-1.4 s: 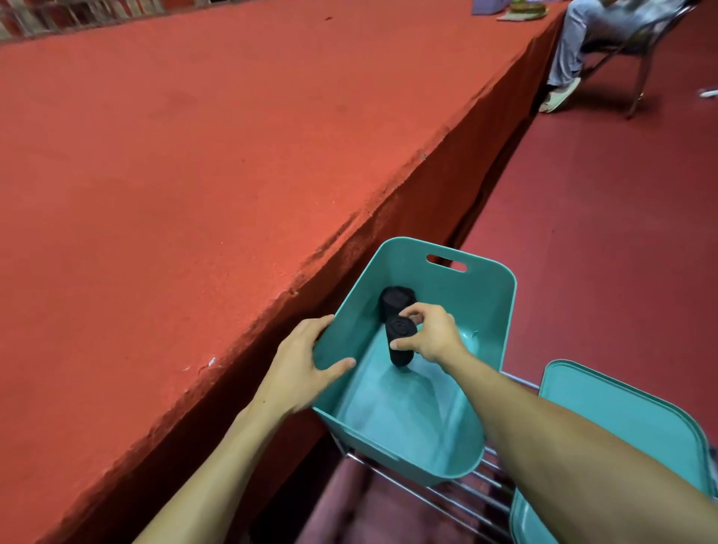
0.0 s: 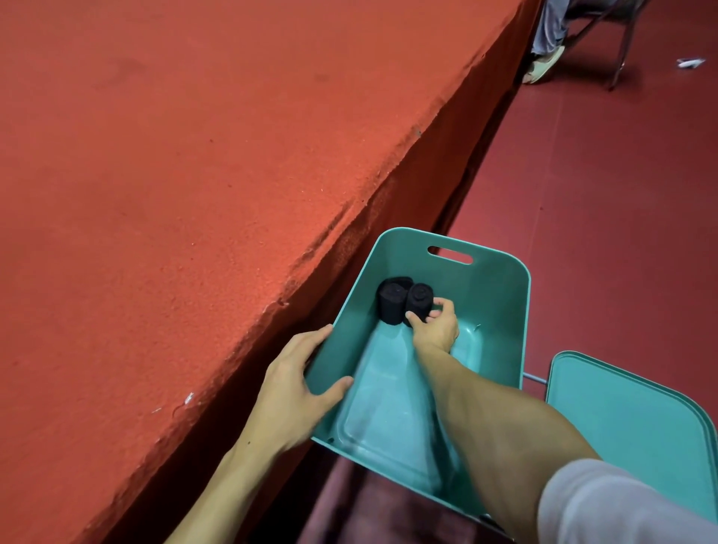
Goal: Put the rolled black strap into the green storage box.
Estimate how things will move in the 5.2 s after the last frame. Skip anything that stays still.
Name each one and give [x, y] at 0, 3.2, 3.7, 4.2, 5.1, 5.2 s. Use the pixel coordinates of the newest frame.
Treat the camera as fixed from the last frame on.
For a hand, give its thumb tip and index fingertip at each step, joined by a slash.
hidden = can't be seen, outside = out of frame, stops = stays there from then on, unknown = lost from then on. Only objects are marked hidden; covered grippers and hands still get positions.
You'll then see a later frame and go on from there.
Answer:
large striped roll with loose tail: hidden outside outside outside outside [3, 417]
left hand: [352, 378]/[335, 325] outside outside outside outside outside
right hand: [408, 314]/[428, 304] outside outside outside outside [32, 436]/[38, 320]

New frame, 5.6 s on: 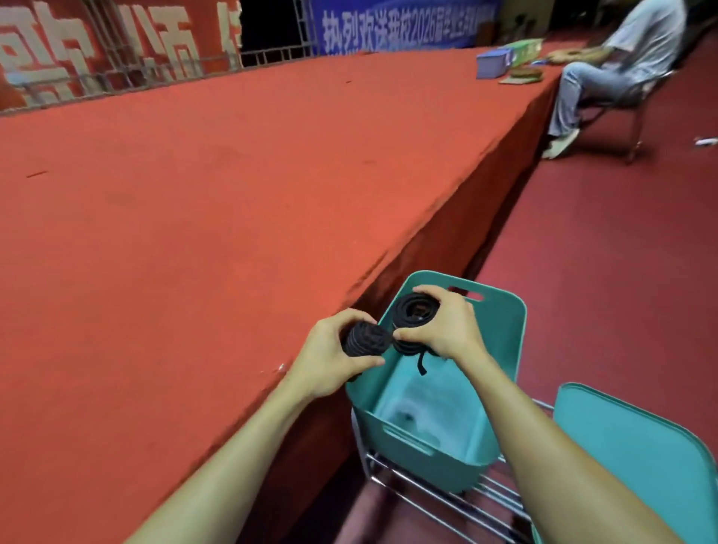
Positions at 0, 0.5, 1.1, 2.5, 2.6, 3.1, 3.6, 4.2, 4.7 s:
large striped roll with loose tail: [414, 321] [455, 357] [455, 353] [467, 346] stops
small thin-striped black roll: [366, 341] [393, 355] [390, 366] [389, 367] [389, 367] [390, 365] [383, 362] [419, 362] [414, 341]
left hand: [385, 363]/[377, 331] [407, 379]/[406, 334] [401, 391]/[402, 351] [399, 391]/[400, 352] [400, 391]/[400, 353] [401, 385]/[399, 347] [392, 378]/[386, 342] [381, 380]/[377, 338] [381, 379]/[378, 337]
right hand: [393, 335]/[413, 294] [436, 358]/[467, 338] [437, 352]/[470, 340] [443, 357]/[482, 345] [444, 358]/[486, 345] [422, 345]/[436, 322] [381, 378]/[383, 341] [409, 365]/[421, 353] [401, 348]/[420, 338]

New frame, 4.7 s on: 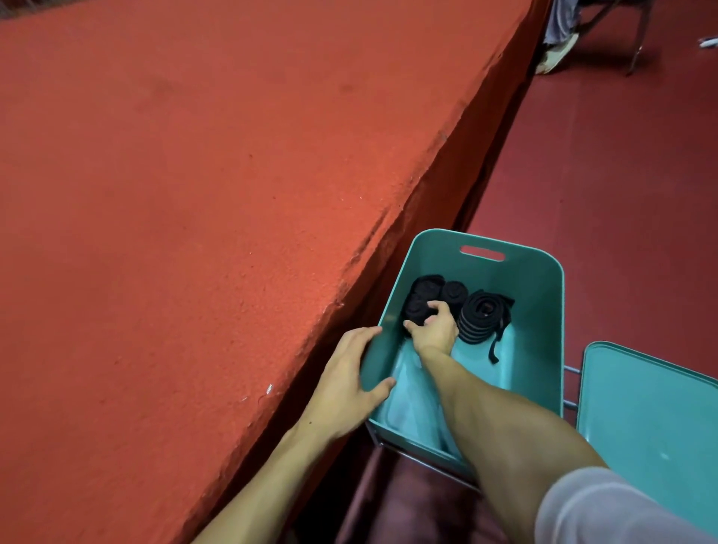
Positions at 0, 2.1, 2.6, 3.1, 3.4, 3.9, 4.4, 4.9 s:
small thin-striped black roll: hidden hidden outside outside outside outside [290, 323] [447, 319]
small thin-striped black roll: hidden outside outside outside outside outside [144, 439] [418, 380]
right hand: [406, 321]/[426, 307] outside outside outside outside outside [290, 346]/[293, 293] [434, 340]/[448, 299]

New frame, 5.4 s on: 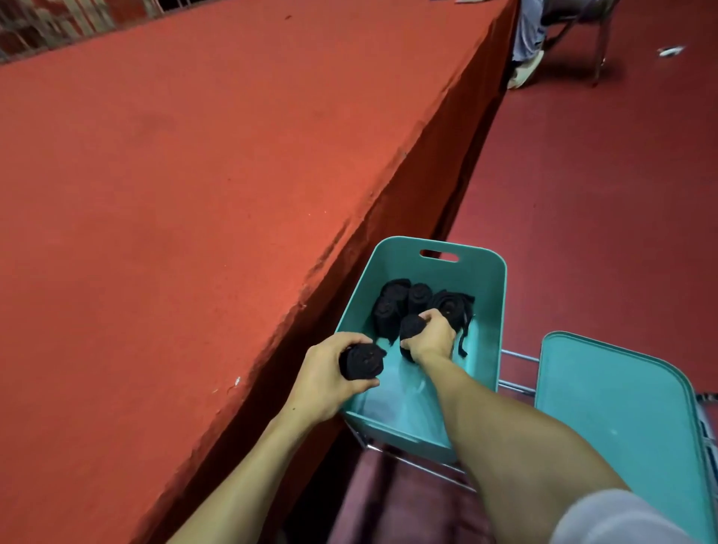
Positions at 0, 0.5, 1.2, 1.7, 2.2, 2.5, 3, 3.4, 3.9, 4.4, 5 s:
small thin-striped black roll: [412, 334] [410, 326] [409, 316] stops
small thin-striped black roll: [361, 361] [359, 358] [358, 359] [363, 360] [364, 362] [366, 368] [376, 365] [407, 356] [422, 336] [424, 327] [422, 335]
left hand: [378, 385]/[374, 346] [379, 385]/[373, 345] [379, 387]/[374, 347] [379, 384]/[372, 343] [376, 382]/[370, 336] [364, 387]/[368, 338] [362, 380]/[364, 346] [355, 381]/[350, 349] [349, 381]/[343, 352] [349, 378]/[342, 349] [355, 380]/[348, 345]
right hand: [403, 342]/[416, 322] [400, 334]/[419, 314] [401, 335]/[422, 322] [382, 334]/[387, 328] [361, 372]/[365, 335] [356, 384]/[361, 337] [363, 382]/[363, 346] [396, 370]/[408, 339] [413, 343]/[434, 326] [418, 339]/[435, 328] [421, 334]/[440, 319]

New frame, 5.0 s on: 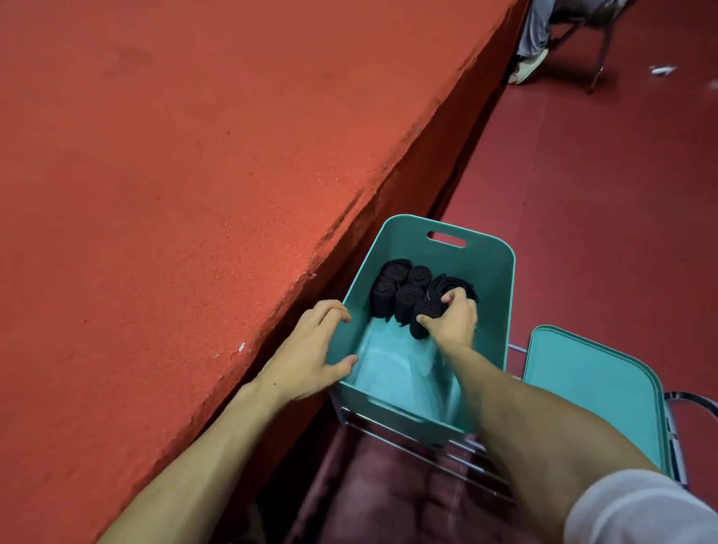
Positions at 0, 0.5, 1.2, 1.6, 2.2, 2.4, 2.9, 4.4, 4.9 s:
dark ribbed rolled strap: hidden hidden hidden hidden hidden hidden outside outside [254, 301]
large gray-striped black roll: hidden hidden hidden hidden hidden hidden hidden outside [151, 356]
left hand: [359, 357]/[351, 320] [253, 343]/[244, 302] unknown
right hand: [420, 316]/[442, 302] [250, 334]/[248, 296] outside unknown

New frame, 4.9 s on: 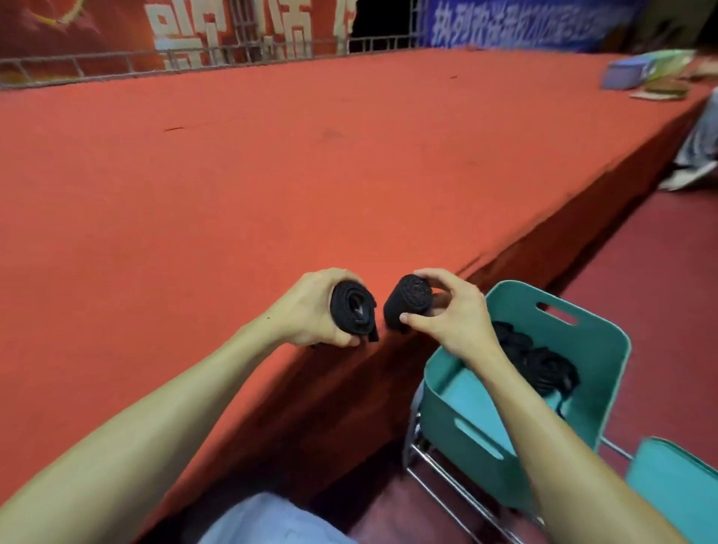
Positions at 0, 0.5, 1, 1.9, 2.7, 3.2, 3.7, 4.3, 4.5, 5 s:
dark ribbed rolled strap: [407, 302] [509, 346] [484, 373] [475, 359] hidden hidden [484, 356] stops
large gray-striped black roll: [351, 308] [480, 342] [465, 338] [464, 333] [505, 324] [502, 336] [520, 367] [505, 405] [508, 393] [496, 377]
left hand: [366, 343]/[366, 291] [464, 373]/[468, 342] [453, 377]/[461, 331] [453, 376]/[464, 330] [493, 358]/[493, 307] [475, 364]/[484, 304] [455, 389]/[454, 321] [461, 405]/[455, 341] [453, 403]/[455, 341] [459, 402]/[457, 341]
right hand: [404, 319]/[415, 279] [493, 358]/[511, 332] [471, 376]/[494, 356] [462, 368]/[488, 360] [469, 351]/[483, 300] [463, 362]/[480, 305] [485, 382]/[509, 344] [476, 404]/[507, 388] [481, 391]/[519, 384] [472, 391]/[507, 379]

